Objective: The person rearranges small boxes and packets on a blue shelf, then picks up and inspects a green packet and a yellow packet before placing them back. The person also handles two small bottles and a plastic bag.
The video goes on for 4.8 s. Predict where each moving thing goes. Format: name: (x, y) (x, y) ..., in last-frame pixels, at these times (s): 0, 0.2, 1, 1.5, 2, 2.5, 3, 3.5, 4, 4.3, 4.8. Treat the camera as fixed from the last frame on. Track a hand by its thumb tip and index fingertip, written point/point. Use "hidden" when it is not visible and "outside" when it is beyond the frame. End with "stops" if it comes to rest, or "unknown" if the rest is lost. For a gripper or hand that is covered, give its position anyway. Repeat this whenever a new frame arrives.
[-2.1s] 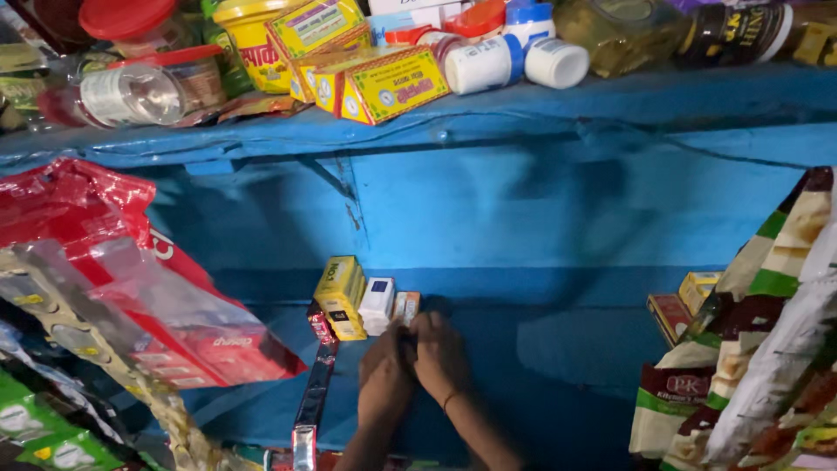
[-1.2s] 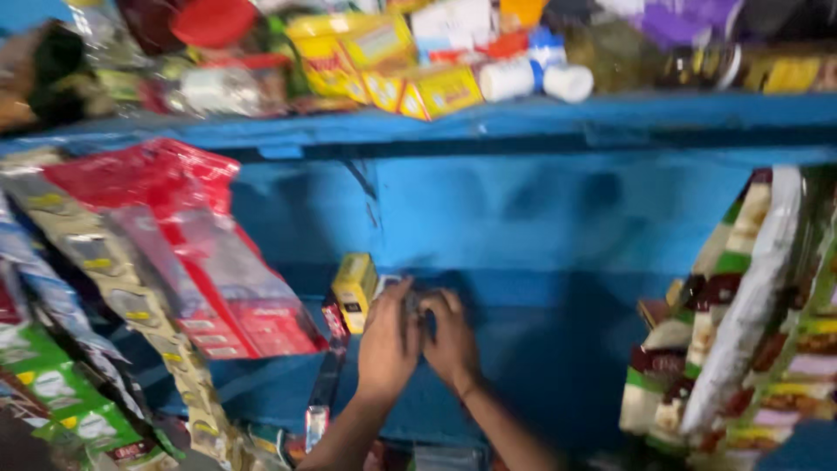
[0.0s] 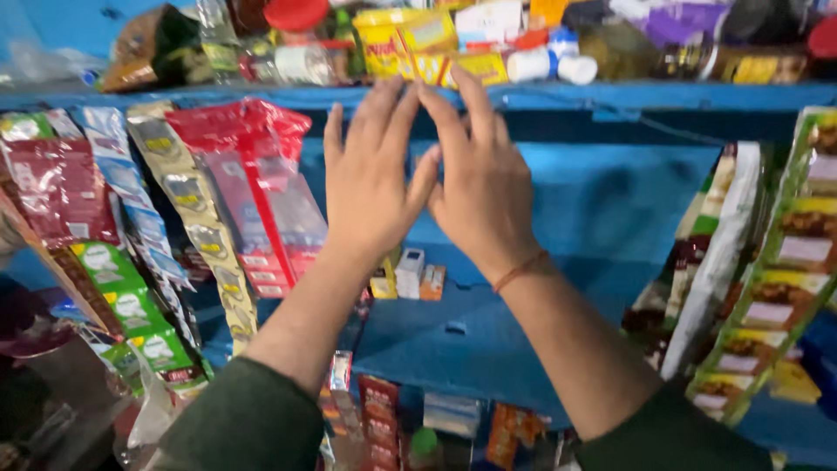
left hand: (437, 152)/(412, 85) (422, 146)/(406, 85) (338, 137)/(332, 81) (329, 142)/(330, 79) (202, 136)/(191, 87) (81, 138)/(56, 93) (25, 129)/outside (39, 116)/(18, 94) (57, 118)/(39, 103) (56, 115)/(39, 107) (53, 111)/(42, 111)
right hand: (434, 155)/(425, 86) (423, 153)/(416, 84) (348, 132)/(357, 85) (344, 117)/(358, 70) (169, 129)/(153, 73) (99, 148)/(92, 99) (26, 131)/(6, 75) (33, 116)/(40, 90) (42, 115)/(54, 97) (43, 119)/(53, 106) (43, 109)/(67, 91)

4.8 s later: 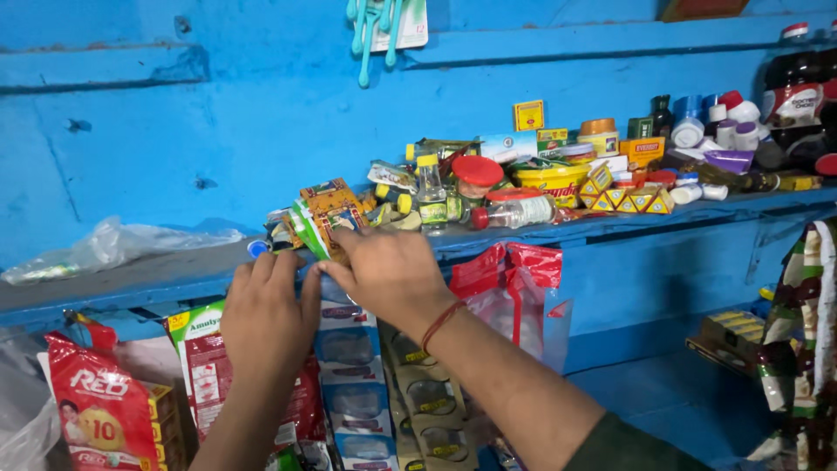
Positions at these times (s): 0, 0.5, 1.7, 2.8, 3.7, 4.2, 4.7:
green Sunrise spice sachet strip: (307, 229) (302, 205) (323, 221) (316, 211) (303, 195) (262, 178) (328, 209)
orange-brown spice packets: (336, 212) (325, 192) (344, 196) (341, 198) (341, 202) (327, 209) (275, 212)
left hand: (317, 269)/(296, 271) (320, 213)/(308, 230) (311, 208)/(312, 196) (303, 203)/(305, 191) (321, 210)/(293, 184) (265, 177)/(234, 164) (345, 257)/(322, 256)
right hand: (325, 267)/(340, 246) (327, 232)/(329, 207) (337, 241)/(338, 191) (345, 213)/(349, 185) (358, 203)/(366, 198) (353, 209)/(371, 215) (351, 244)/(371, 215)

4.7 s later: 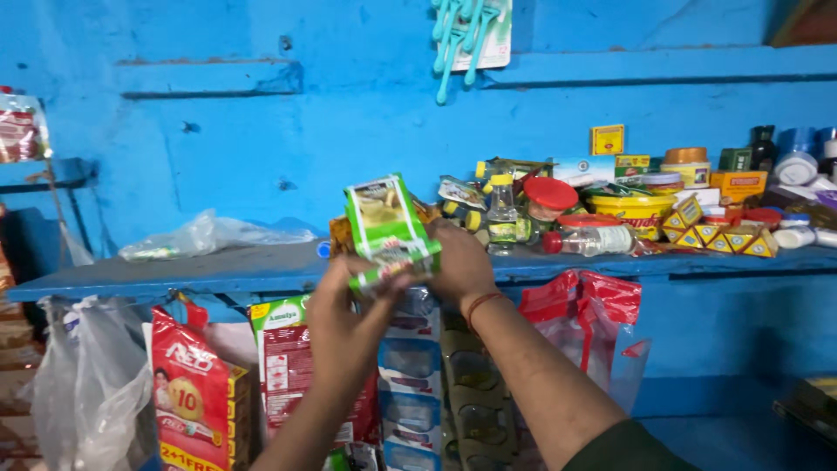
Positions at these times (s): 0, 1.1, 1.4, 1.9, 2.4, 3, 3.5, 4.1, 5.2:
green Sunrise spice sachet strip: (390, 233) (381, 287) (390, 281) (408, 304) (376, 309) (441, 314) (510, 324) (634, 352) (538, 319)
orange-brown spice packets: (343, 233) (404, 219) (398, 208) (379, 235) stops
left hand: (404, 280)/(383, 278) (390, 299)/(371, 264) (394, 319)/(377, 297) (412, 357)/(387, 326) (398, 367)/(371, 312) (460, 363)/(415, 294) (534, 371)/(491, 311) (671, 401)/(639, 349) (553, 350)/(523, 300)
right hand: (406, 266)/(427, 240) (412, 251)/(415, 251) (413, 260)/(424, 261) (398, 275)/(400, 237) (430, 294)/(423, 242) (492, 346)/(486, 305) (567, 343)/(556, 316) (656, 359)/(637, 320) (558, 360)/(559, 309)

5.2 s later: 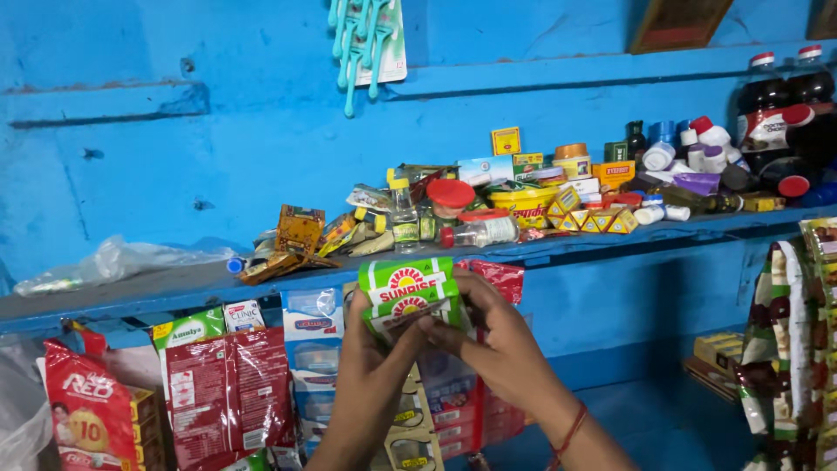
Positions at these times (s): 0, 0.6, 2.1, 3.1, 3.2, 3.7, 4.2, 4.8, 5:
green Sunrise spice sachet strip: (411, 298) (423, 298) (540, 311) (629, 326) (632, 330) (618, 314) (678, 296) (659, 285) (654, 288)
left hand: (422, 323)/(401, 285) (436, 319)/(410, 283) (535, 309)/(504, 320) (634, 287)/(612, 247) (633, 280)/(612, 241) (578, 238)/(603, 247) (655, 273)/(632, 228) (646, 300)/(601, 249) (649, 292)/(604, 245)
right hand: (425, 330)/(429, 289) (451, 326)/(448, 285) (565, 291)/(565, 279) (645, 287)/(639, 244) (647, 279)/(644, 237) (647, 261)/(619, 244) (673, 247)/(651, 249) (695, 238)/(666, 207) (684, 239)/(658, 207)

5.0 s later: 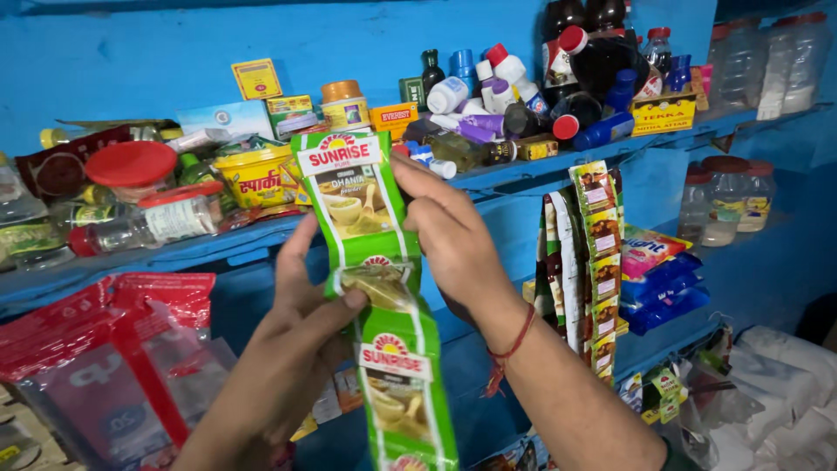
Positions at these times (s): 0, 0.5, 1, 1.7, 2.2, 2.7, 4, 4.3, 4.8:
green Sunrise spice sachet strip: (375, 288) (321, 307) (281, 253) (223, 218) (205, 208) (185, 208) (195, 223) (223, 276) (257, 273)
left hand: (351, 301)/(321, 227) (273, 245)/(292, 219) (186, 168)/(206, 124) (180, 195)/(197, 173) (162, 213)/(180, 169) (106, 193)/(162, 173) (83, 192)/(168, 184) (90, 190)/(163, 179) (163, 175)/(209, 170)
right hand: (414, 212)/(384, 167) (356, 245)/(362, 164) (325, 279)/(327, 255) (324, 222)/(335, 209) (304, 215)/(328, 185) (295, 182)/(326, 161) (320, 211)/(338, 206) (319, 217)/(334, 203) (329, 215)/(338, 199)

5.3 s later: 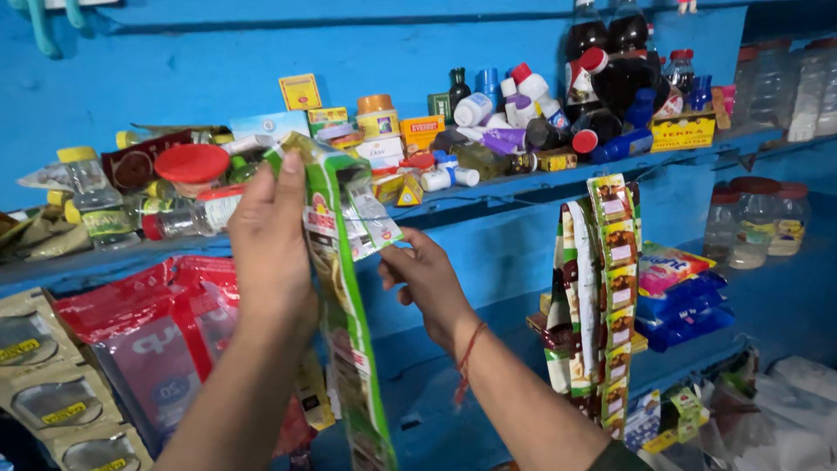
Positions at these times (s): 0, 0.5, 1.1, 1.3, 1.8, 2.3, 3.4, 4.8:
green Sunrise spice sachet strip: (343, 268) (382, 297) (386, 303) (405, 311) (391, 307) (391, 330) (381, 322) (365, 328)
left hand: (288, 160)/(315, 158) (322, 167)/(347, 161) (333, 168)/(325, 145) (336, 179)/(336, 167) (363, 218)/(350, 189) (368, 239)/(356, 226) (359, 231)/(349, 222) (350, 233)/(339, 217)
right hand: (385, 249)/(382, 248) (383, 247)/(371, 251) (427, 335)/(426, 345) (441, 338)/(441, 326) (393, 217)/(398, 162) (403, 219)/(405, 216) (383, 226)/(389, 222) (372, 223)/(388, 225)

